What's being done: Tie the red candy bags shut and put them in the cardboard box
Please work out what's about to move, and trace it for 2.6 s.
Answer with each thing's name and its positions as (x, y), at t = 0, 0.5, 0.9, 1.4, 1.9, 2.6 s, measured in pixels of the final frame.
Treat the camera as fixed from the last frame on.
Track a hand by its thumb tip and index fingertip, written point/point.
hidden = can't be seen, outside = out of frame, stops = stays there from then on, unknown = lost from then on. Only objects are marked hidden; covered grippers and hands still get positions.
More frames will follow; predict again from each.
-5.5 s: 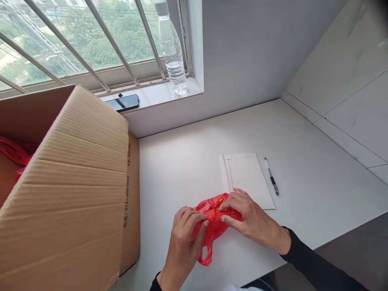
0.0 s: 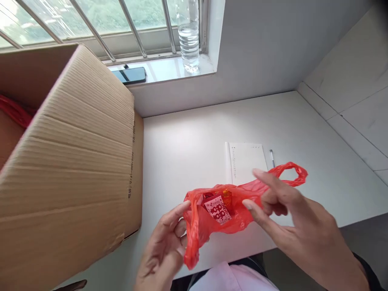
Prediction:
red candy bag: (223, 209) (202, 239) (209, 231) (201, 228) (194, 221) (200, 207)
left hand: (187, 238)/(191, 208) (222, 255)/(216, 222) (187, 194)/(197, 195) (201, 194)/(208, 220) (199, 212)/(204, 206) (181, 216)/(184, 195)

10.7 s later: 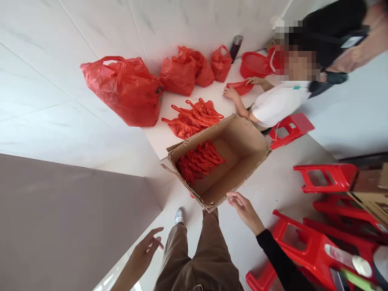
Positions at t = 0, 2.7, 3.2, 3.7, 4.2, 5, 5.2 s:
right hand: (231, 197)/(226, 195) outside unknown

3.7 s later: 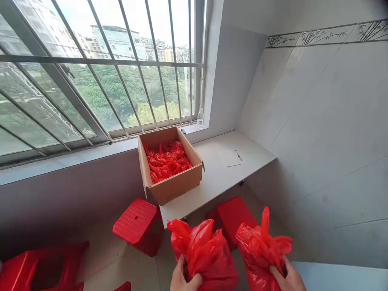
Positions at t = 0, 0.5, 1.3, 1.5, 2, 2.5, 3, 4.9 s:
bunch of red candy bags: (205, 255) (217, 178) (215, 143) (211, 138) (213, 134) (216, 137) stops
bunch of red candy bags: (262, 252) (254, 208) (239, 162) (233, 146) (227, 134) (232, 137) stops
left hand: (201, 260)/(201, 243) (212, 176)/(214, 170) (214, 139)/(212, 139) (212, 133)/(211, 135) (216, 133)/(214, 135) (213, 145)/(209, 142) (222, 168)/(219, 167) (209, 147)/(209, 143)
right hand: (271, 262)/(271, 254) (254, 198)/(255, 198) (238, 153)/(239, 153) (233, 139)/(233, 140) (227, 133)/(228, 131) (235, 152)/(236, 148) (238, 154)/(237, 152) (243, 164)/(243, 162)

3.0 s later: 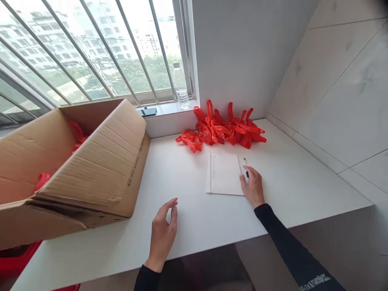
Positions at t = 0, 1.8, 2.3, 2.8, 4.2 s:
red candy bag: (191, 140) (188, 142) (179, 177) (186, 195) (179, 204)
left hand: (175, 209)/(177, 201) (185, 148)/(186, 141) (175, 162)/(182, 161) (183, 200)/(178, 178) (164, 197)/(167, 192)
right hand: (241, 176)/(242, 168) (251, 197)/(253, 191) unknown

